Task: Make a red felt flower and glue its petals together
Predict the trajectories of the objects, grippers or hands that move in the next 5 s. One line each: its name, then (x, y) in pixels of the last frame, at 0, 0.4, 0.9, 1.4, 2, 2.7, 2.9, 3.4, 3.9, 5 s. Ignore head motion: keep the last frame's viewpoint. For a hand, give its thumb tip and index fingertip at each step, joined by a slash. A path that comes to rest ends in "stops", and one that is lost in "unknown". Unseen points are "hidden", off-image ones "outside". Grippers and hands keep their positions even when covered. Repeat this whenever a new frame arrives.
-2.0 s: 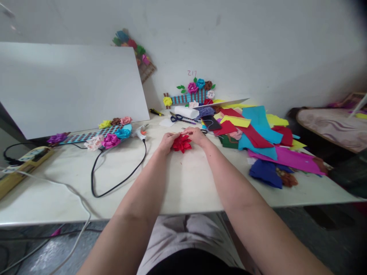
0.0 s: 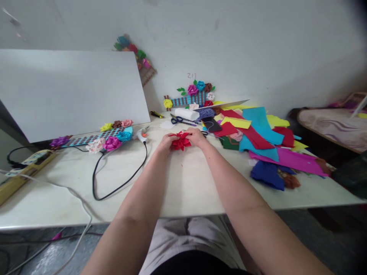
left hand: (180, 138)/(179, 137) (179, 132)/(179, 135) (181, 131)/(177, 138) (183, 135)/(178, 139) (180, 134)/(178, 138) (178, 136)/(177, 130) (180, 135)/(177, 133) stops

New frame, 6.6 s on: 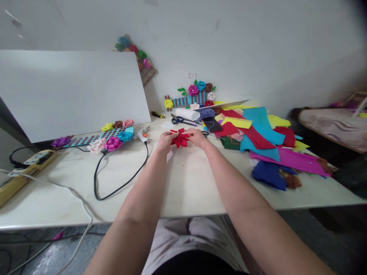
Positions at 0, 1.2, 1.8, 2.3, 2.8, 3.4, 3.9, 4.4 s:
right hand: (183, 137)/(180, 136) (182, 136)/(179, 135) (182, 134)/(179, 135) (182, 134)/(181, 136) (182, 134)/(180, 137) (185, 134)/(180, 132) (186, 132)/(189, 132) (183, 135)/(189, 138)

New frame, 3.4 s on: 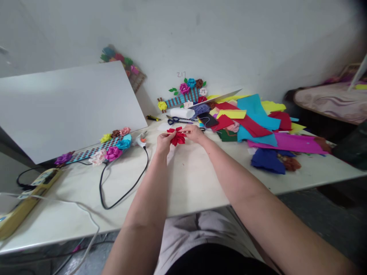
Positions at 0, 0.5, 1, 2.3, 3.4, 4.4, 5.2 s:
right hand: (182, 134)/(177, 133) (182, 131)/(185, 130) (179, 135)/(186, 137) (180, 135)/(184, 136) unknown

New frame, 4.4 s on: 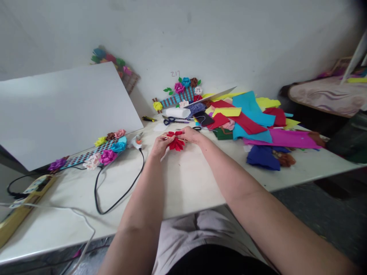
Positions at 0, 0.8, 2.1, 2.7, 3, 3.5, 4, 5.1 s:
red felt flower: (176, 141) (176, 141) (175, 141) (172, 138) (170, 138) (162, 136) (163, 136) (138, 134)
left hand: (176, 137)/(174, 137) (176, 137)/(174, 136) (178, 139)/(175, 139) (173, 135)/(172, 137) (172, 134)/(169, 136) (164, 132)/(162, 132) (165, 131)/(163, 132) (136, 130)/(136, 133)
right hand: (173, 138)/(177, 139) (171, 137)/(178, 138) (175, 133)/(180, 137) (176, 135)/(179, 136) (176, 135)/(180, 137) (183, 134)/(191, 138) (189, 135)/(189, 136) (155, 148)/(153, 146)

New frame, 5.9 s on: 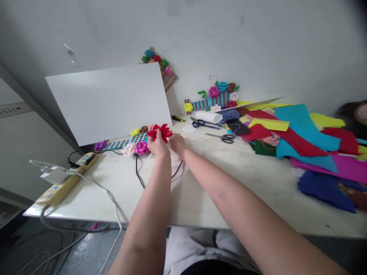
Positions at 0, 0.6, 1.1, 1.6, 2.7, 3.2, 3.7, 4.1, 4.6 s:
red felt flower: (160, 133) (178, 121) (192, 135) (192, 137) stops
white hot glue gun: hidden hidden (226, 123) (227, 127) (212, 131) stops
left hand: (158, 128)/(158, 130) (176, 116)/(174, 119) (194, 130)/(191, 132) (195, 135)/(191, 134) (193, 139)/(189, 135) unknown

